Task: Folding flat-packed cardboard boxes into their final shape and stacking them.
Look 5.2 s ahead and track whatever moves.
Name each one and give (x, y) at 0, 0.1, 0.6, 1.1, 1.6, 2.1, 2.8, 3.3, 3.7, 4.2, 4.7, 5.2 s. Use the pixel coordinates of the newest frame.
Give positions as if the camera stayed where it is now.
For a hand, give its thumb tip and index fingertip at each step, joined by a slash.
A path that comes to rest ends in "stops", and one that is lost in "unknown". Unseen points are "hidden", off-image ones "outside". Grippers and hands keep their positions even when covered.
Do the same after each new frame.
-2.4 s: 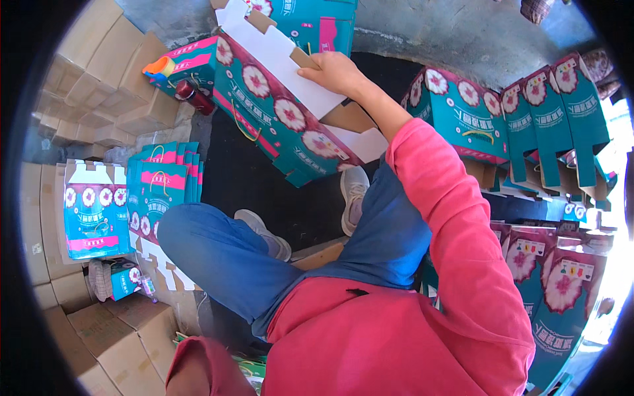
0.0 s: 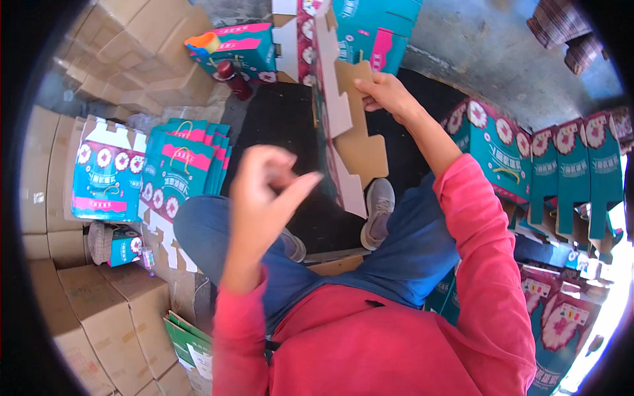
teal and pink gift box with rope handles: (339, 114) (329, 118) (320, 119) (314, 132) (316, 129) (315, 126) (290, 151) (289, 146) (288, 146) (293, 159) (305, 157) (287, 141)
left hand: (309, 184)/(278, 156) (333, 158)/(295, 124) (279, 183)/(268, 147) (309, 208)/(310, 163) (319, 213)/(312, 187) (360, 185)/(348, 160) (267, 194)/(251, 180) (292, 194)/(272, 172) (292, 196)/(274, 176) (208, 192)/(227, 186) (238, 193)/(248, 184) (225, 194)/(241, 188)
right hand: (353, 79)/(353, 87) (344, 79)/(343, 88) (358, 59)/(359, 72) (347, 65)/(351, 66) (348, 66)/(355, 72) (352, 69)/(354, 76) (337, 84)/(335, 93) (335, 146)/(316, 124) (333, 149)/(320, 128) (354, 73)/(350, 91) (353, 72)/(339, 90) (358, 81)/(348, 92)

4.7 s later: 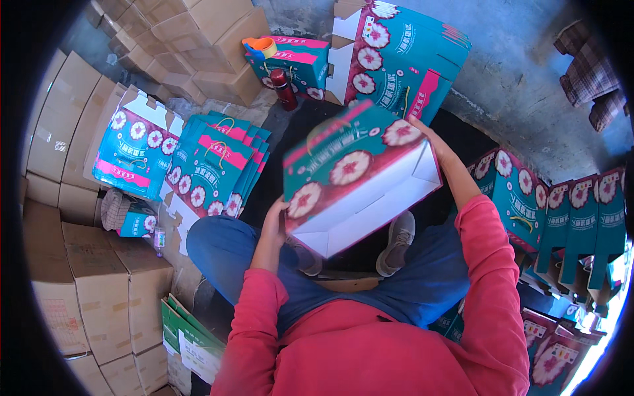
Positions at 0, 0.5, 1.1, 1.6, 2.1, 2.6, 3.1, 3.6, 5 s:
teal and pink gift box with rope handles: (359, 178) (344, 160) (363, 174) (361, 177) (358, 180) (356, 182) (357, 185) (364, 182) (382, 160)
left hand: (288, 195)/(298, 189) (274, 193)/(287, 191) (304, 185)/(302, 183) (321, 195)/(308, 187) (311, 196)/(305, 186) (307, 197)/(303, 185) (320, 194)/(305, 185) (325, 204)/(310, 187) (339, 190)/(332, 183)
right hand: (417, 113)/(401, 125) (418, 121)/(406, 128) (412, 137)/(412, 146) (391, 139)/(399, 144) (405, 132)/(413, 121) (391, 168)/(386, 135) (388, 169)/(379, 136) (412, 147)/(421, 138) (426, 144)/(441, 133)

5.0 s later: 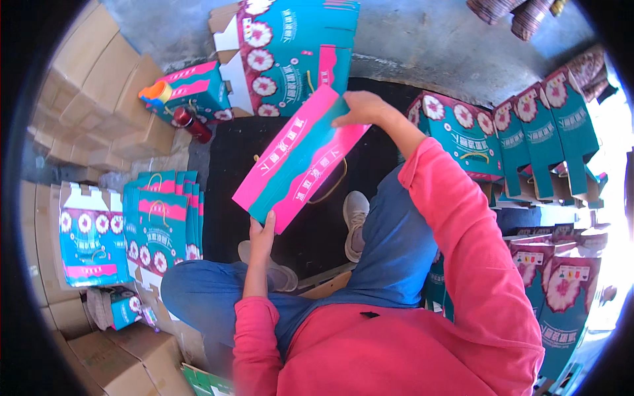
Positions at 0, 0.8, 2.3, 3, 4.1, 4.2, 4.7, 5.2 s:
teal and pink gift box with rope handles: (302, 158) (474, 123) stops
teal and pink gift box with rope handles: (158, 238) (158, 238) (158, 238) (164, 240) (149, 170) (177, 159) (231, 180) (241, 163)
left hand: (271, 207)/(264, 202) (431, 158)/(435, 125) (198, 247)/(180, 234) (182, 254)/(190, 250) (120, 227)/(118, 217) (131, 222)/(130, 212) (178, 180)/(155, 166) (320, 204)/(273, 156)
right hand: (337, 125)/(350, 107) (522, 168)/(519, 165) (327, 165)/(312, 146) (319, 186)/(308, 170) (312, 156)/(303, 129) (309, 131)/(309, 90) (303, 157)/(308, 165) (288, 131)/(289, 137)

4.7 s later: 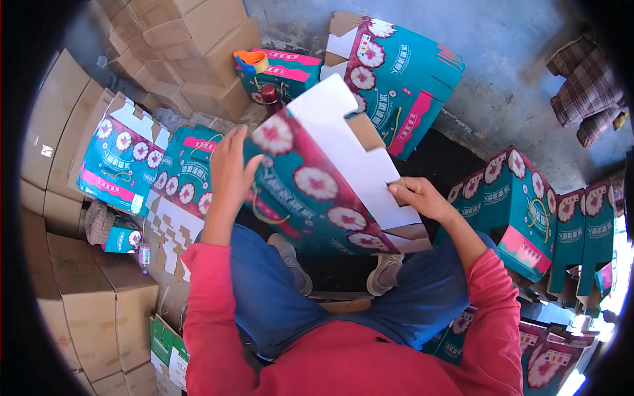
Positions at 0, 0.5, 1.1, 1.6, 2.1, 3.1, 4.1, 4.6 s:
teal and pink gift box with rope handles: (322, 178) (332, 167) (345, 174) (384, 162) (378, 160) (371, 170) (365, 178) (365, 197)
left hand: (265, 154)/(248, 130) (384, 231)/(362, 173) (374, 201)/(358, 160) (343, 180)/(348, 148) (330, 214)/(351, 183) (346, 233)/(348, 202) (365, 237)/(365, 219) (341, 251)/(341, 234)
right hand: (391, 186)/(388, 194) (380, 157)/(376, 162) (373, 146)/(367, 153) (416, 125)/(409, 132) (422, 114)/(420, 119) (415, 117)/(413, 123) (431, 110)/(420, 111) (419, 142)/(404, 155)

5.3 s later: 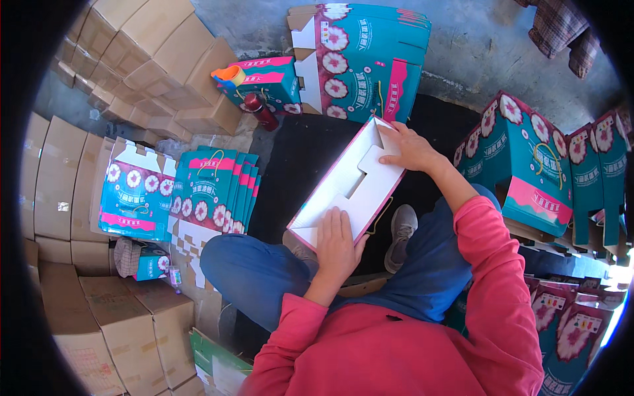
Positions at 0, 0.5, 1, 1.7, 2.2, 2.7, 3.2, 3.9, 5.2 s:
teal and pink gift box with rope handles: (349, 186) (351, 189) (357, 193) (324, 157) (337, 173) (339, 191) (333, 181) (337, 182) (339, 182)
left hand: (363, 233)/(344, 210) (367, 236)/(350, 214) (288, 223)/(280, 217) (291, 227)/(276, 209) (282, 225)/(292, 219) (288, 224)/(292, 224) (283, 201)/(273, 193) (298, 204)/(284, 197) (206, 199)/(197, 191)
right hand: (383, 158)/(381, 123) (385, 165)/(383, 119) (394, 124)/(401, 115) (405, 104)/(393, 120) (397, 135)/(392, 136) (381, 134)/(379, 144) (375, 152)/(375, 147) (356, 150)/(359, 135) (358, 152)/(359, 137)

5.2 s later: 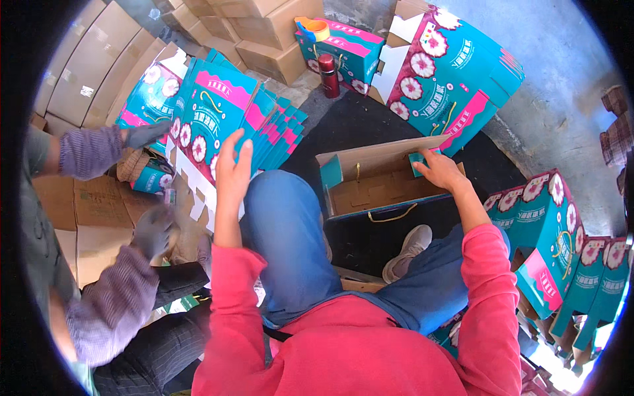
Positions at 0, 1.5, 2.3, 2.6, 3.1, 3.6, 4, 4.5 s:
teal and pink gift box with rope handles: (384, 180) (303, 167) (303, 167) (303, 167) (303, 167) (303, 167) (385, 178) (385, 179)
bundle of flat teal gift boxes: (213, 124) (201, 128) (213, 113) (221, 105) (223, 103) stops
left hand: (251, 142)/(242, 129) (187, 188)/(182, 196) (197, 164)/(194, 169) (207, 146)/(202, 151) (209, 148)/(202, 162) (257, 165)/(244, 137) (330, 173)/(310, 137) (338, 170)/(311, 147)
right hand: (416, 161)/(421, 147) (236, 129)/(230, 107) (257, 104)/(254, 84) (267, 98)/(267, 78) (320, 107)/(313, 86) (420, 136)/(420, 118) (448, 142)/(449, 139) (426, 171)/(429, 166)

